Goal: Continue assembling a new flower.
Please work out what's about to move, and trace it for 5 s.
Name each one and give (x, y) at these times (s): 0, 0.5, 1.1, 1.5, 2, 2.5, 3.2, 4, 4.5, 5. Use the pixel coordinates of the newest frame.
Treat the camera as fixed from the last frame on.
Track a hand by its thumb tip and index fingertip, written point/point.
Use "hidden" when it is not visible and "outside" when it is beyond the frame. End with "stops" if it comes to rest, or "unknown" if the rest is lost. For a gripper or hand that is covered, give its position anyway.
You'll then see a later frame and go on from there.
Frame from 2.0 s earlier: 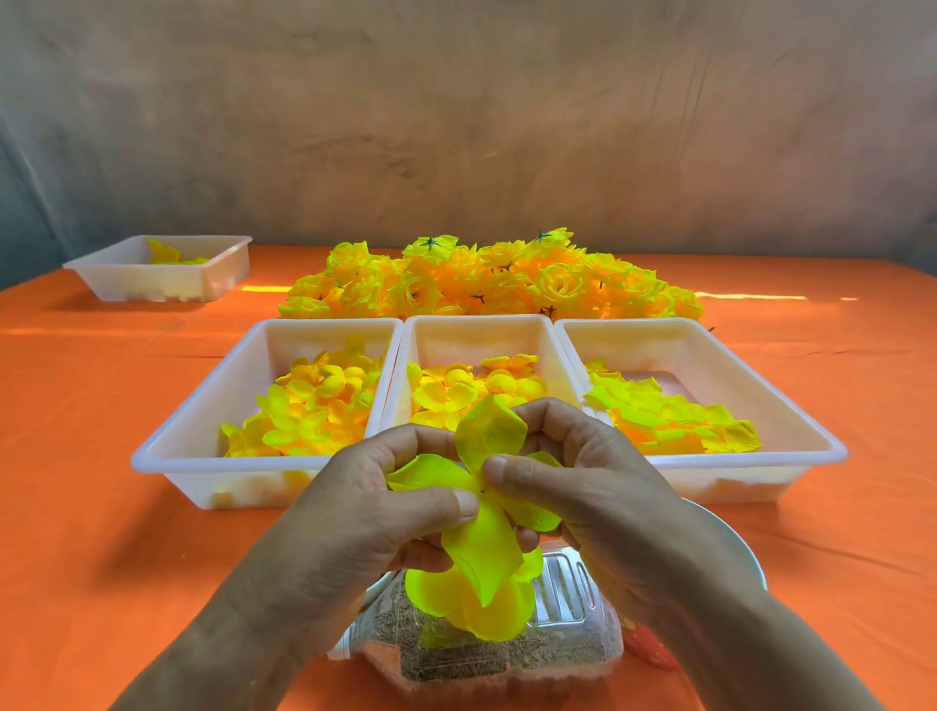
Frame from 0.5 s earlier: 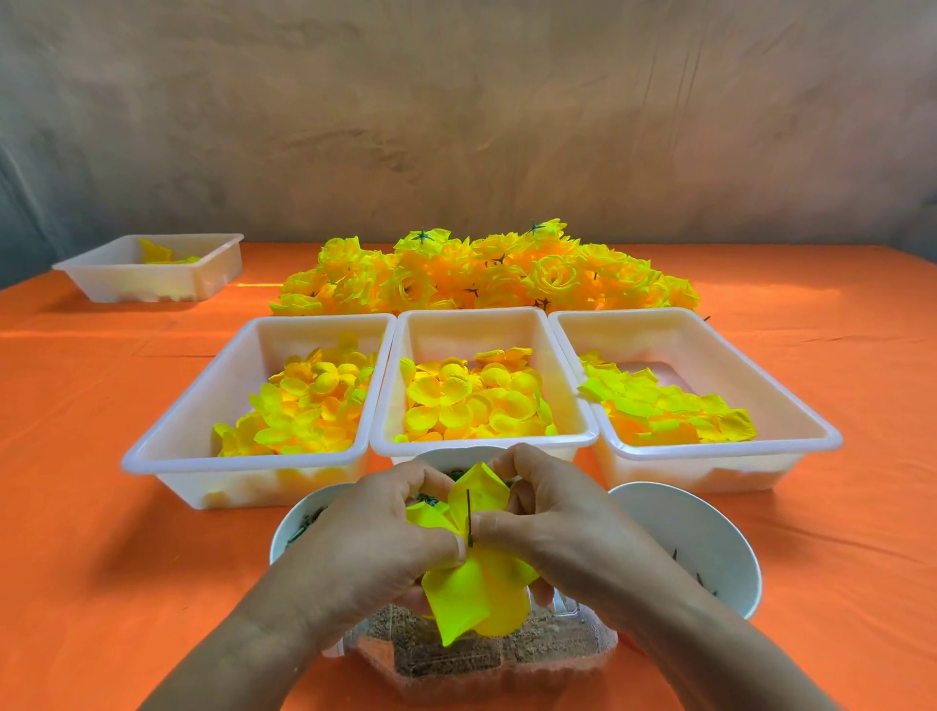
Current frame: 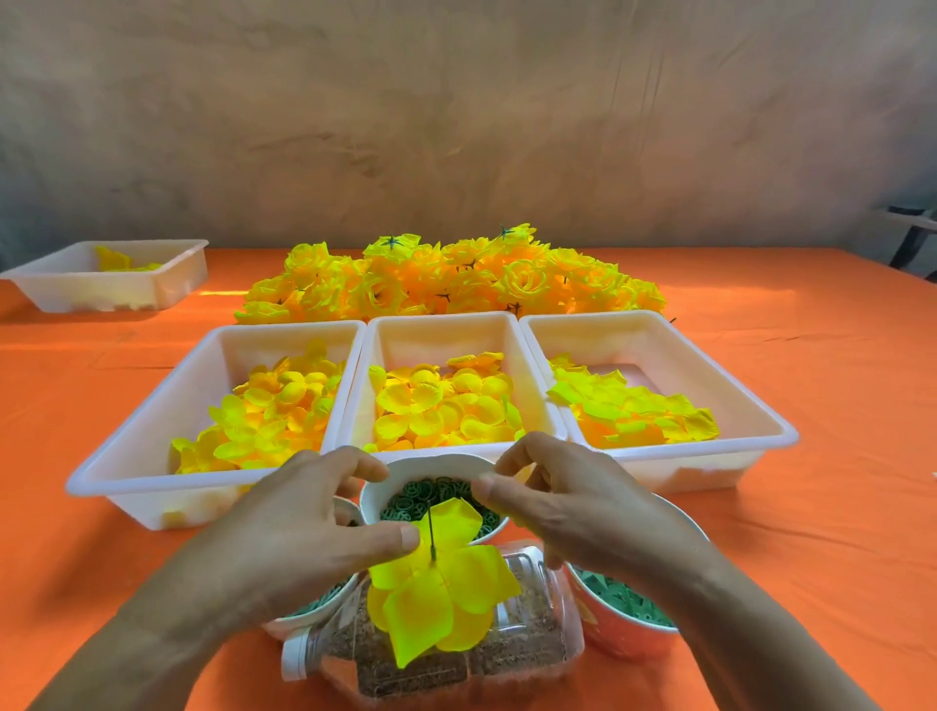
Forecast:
yellow-green four-petal fabric layer: hidden (588, 393) (616, 336) (558, 313) (455, 374) (447, 400) (431, 463) (431, 503) stops
left hand: (425, 538)/(397, 476) (432, 471)/(431, 444) (423, 457)/(430, 445) (416, 391)/(419, 394) (461, 373)/(458, 348) (440, 403)/(435, 365) (417, 460)/(423, 391) (430, 477)/(450, 456) (420, 508)/(448, 447) (419, 513)/(448, 450)
right hand: (471, 478)/(492, 475) (593, 422)/(601, 394) (645, 341)/(640, 336) (558, 310)/(566, 322) (466, 386)/(486, 367) (467, 376)/(470, 387) (431, 447)/(438, 412) (428, 477)/(436, 427) (427, 479)/(432, 433) (429, 484)/(432, 437)

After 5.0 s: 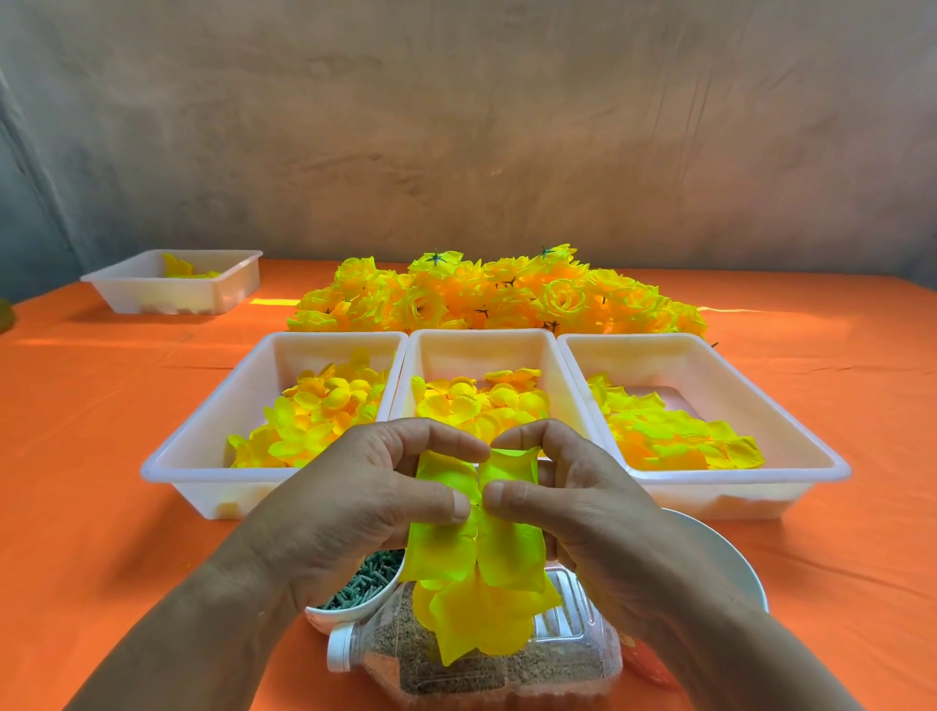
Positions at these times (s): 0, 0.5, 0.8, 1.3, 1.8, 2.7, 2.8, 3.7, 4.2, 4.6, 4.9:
yellow-green four-petal fabric layer: (477, 513) (478, 516) (478, 518) (478, 519) (479, 514) (478, 539) (478, 546) (475, 575) (471, 556) stops
left hand: (469, 517)/(496, 460) (469, 520)/(498, 463) (472, 518)/(503, 462) (474, 517)/(504, 462) (475, 519)/(504, 458) (475, 544)/(502, 482) (475, 552)/(503, 495) (469, 584)/(489, 544) (440, 521)/(462, 466) (433, 418)/(441, 414) (453, 432)/(460, 431)
right hand: (476, 491)/(480, 446) (476, 491)/(483, 450) (478, 492)/(485, 447) (478, 498)/(484, 452) (482, 502)/(493, 452) (480, 517)/(490, 468) (481, 527)/(489, 479) (487, 560)/(489, 552) (556, 501)/(546, 496) (672, 420)/(652, 411) (635, 441)/(650, 421)

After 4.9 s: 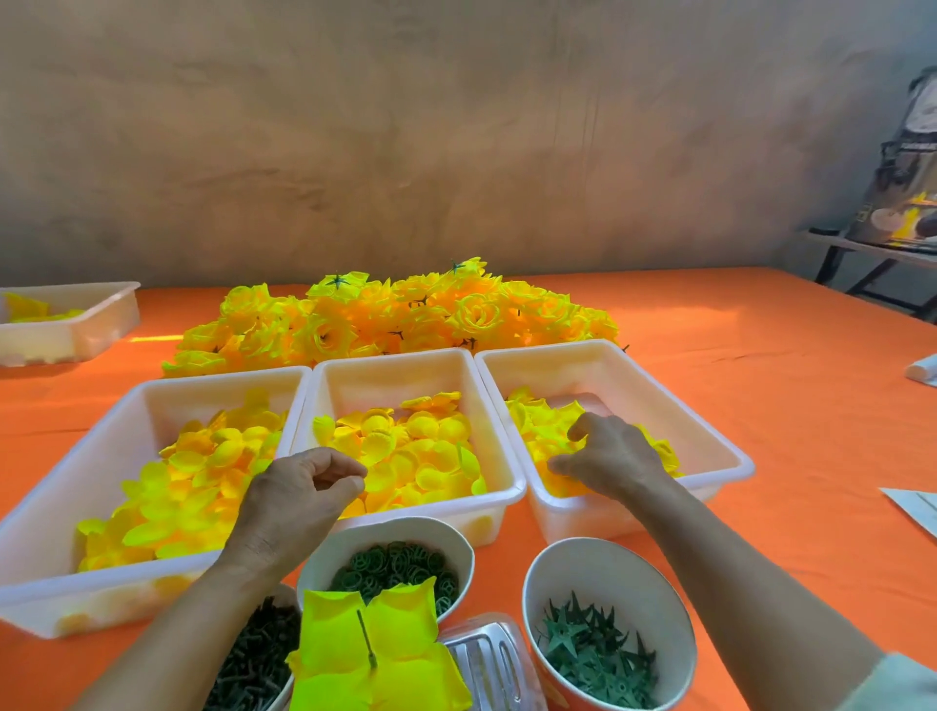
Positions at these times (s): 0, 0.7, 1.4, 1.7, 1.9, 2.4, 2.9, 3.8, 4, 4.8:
yellow-green four-petal fabric layer: hidden (584, 406) (613, 399) (611, 400) (613, 403) (569, 381) (386, 477) (383, 523) (380, 531) (360, 588)
left hand: (359, 481)/(365, 480) (357, 475)/(367, 463) (357, 475)/(364, 470) (356, 473)/(362, 470) (358, 473)/(363, 470) (314, 435)/(325, 428) (381, 476)/(386, 432) (362, 543)/(373, 465) (363, 553)/(372, 470) (338, 612)/(360, 518)
right hand: (557, 460)/(570, 436) (608, 397)/(598, 401) (616, 396)/(614, 397) (613, 404)/(613, 400) (611, 412)/(613, 399) (567, 380)/(573, 353) (377, 471)/(393, 446) (407, 510)/(403, 494) (399, 527)/(389, 492) (356, 566)/(365, 526)

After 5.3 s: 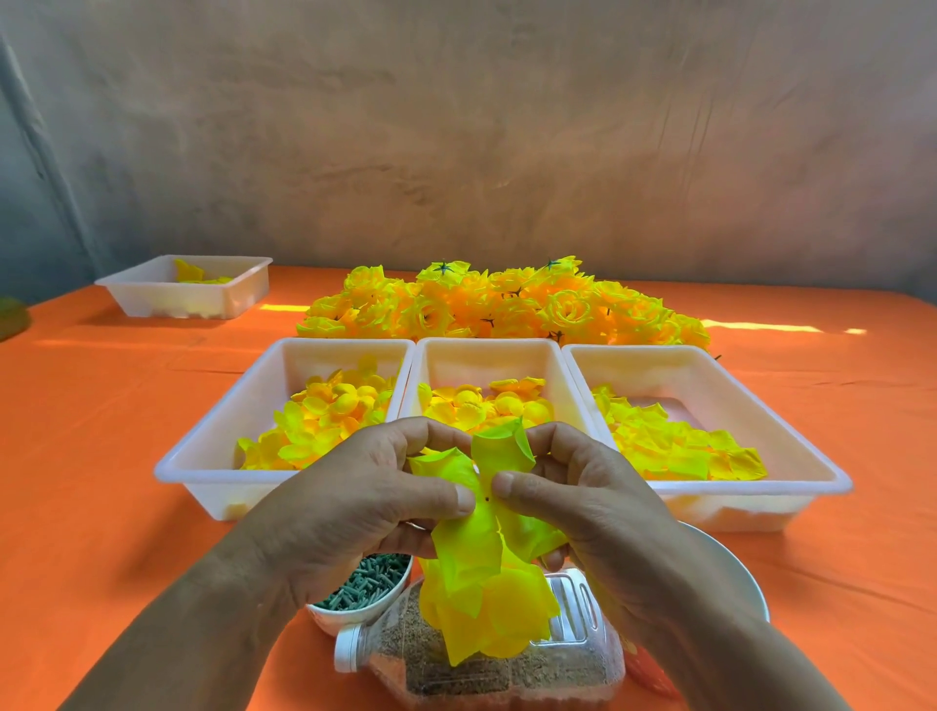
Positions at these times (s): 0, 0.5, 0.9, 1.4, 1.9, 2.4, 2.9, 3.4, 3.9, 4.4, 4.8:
yellow-green four-petal fabric layer: (485, 500) (487, 509) (487, 511) (489, 515) (487, 530) (486, 540) (482, 558) (483, 563) (487, 565) stops
left hand: (475, 506)/(486, 449) (483, 512)/(496, 464) (483, 518)/(492, 458) (483, 526)/(494, 459) (480, 543)/(492, 478) (487, 539)/(496, 485) (477, 538)/(492, 490) (487, 545)/(487, 494) (498, 548)/(520, 483) (554, 603)/(545, 564) (524, 601)/(535, 560)
right hand: (484, 487)/(489, 457) (478, 500)/(490, 470) (481, 496)/(494, 468) (482, 503)/(496, 475) (488, 513)/(491, 491) (499, 514)/(507, 473) (500, 537)/(496, 519) (485, 566)/(483, 539) (564, 504)/(554, 482) (549, 504)/(539, 502) (624, 491)/(618, 503)

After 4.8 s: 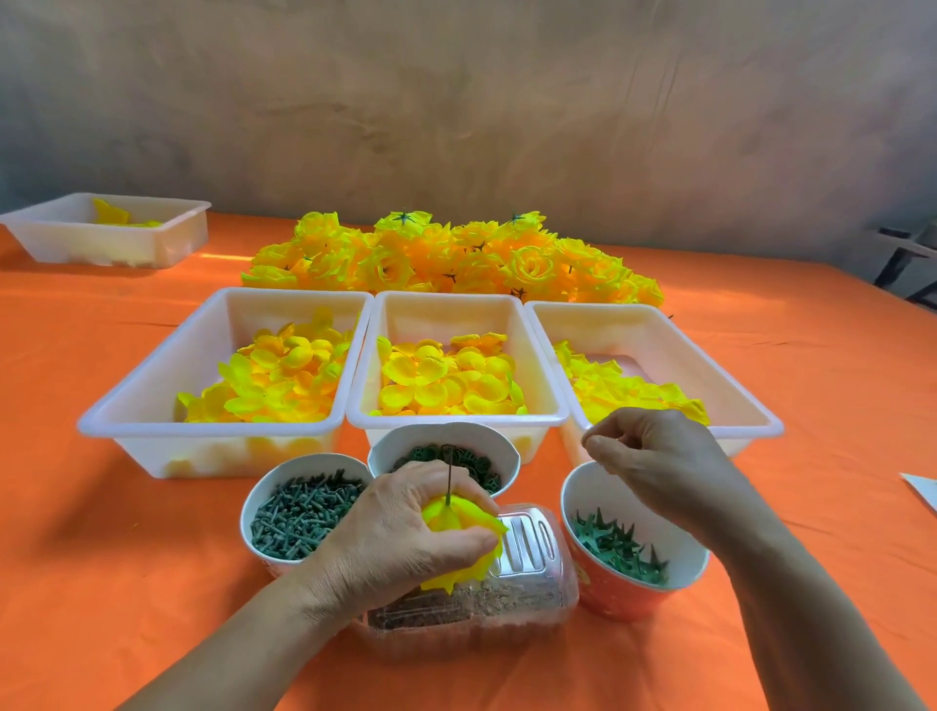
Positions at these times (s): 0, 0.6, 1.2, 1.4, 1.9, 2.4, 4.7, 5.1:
green star-shaped plastic calyx: hidden hidden (554, 464) (499, 445) (451, 439) (449, 455) hidden hidden
right hand: (589, 438)/(583, 449) (587, 520)/(606, 529) (552, 449)/(539, 444) (492, 453)/(483, 435) (456, 437)/(442, 431) (454, 431)/(446, 442) unknown

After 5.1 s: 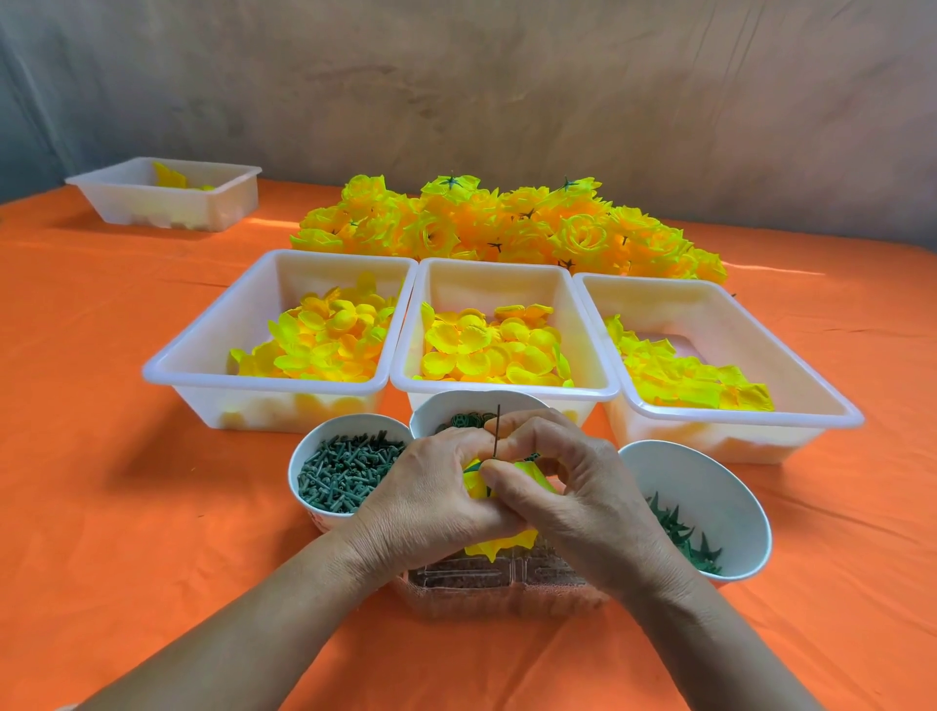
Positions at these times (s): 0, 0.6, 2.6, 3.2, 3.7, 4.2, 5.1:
yellow-green four-petal fabric layer: (488, 482) (495, 478) (496, 503) (495, 504) (494, 505) (494, 506) (488, 491)
left hand: (529, 510)/(529, 460) (526, 493)/(556, 434) (481, 475)/(509, 466) (475, 474)/(499, 463) (475, 480)/(487, 466) (500, 425)/(524, 447) (479, 352)/(513, 428)

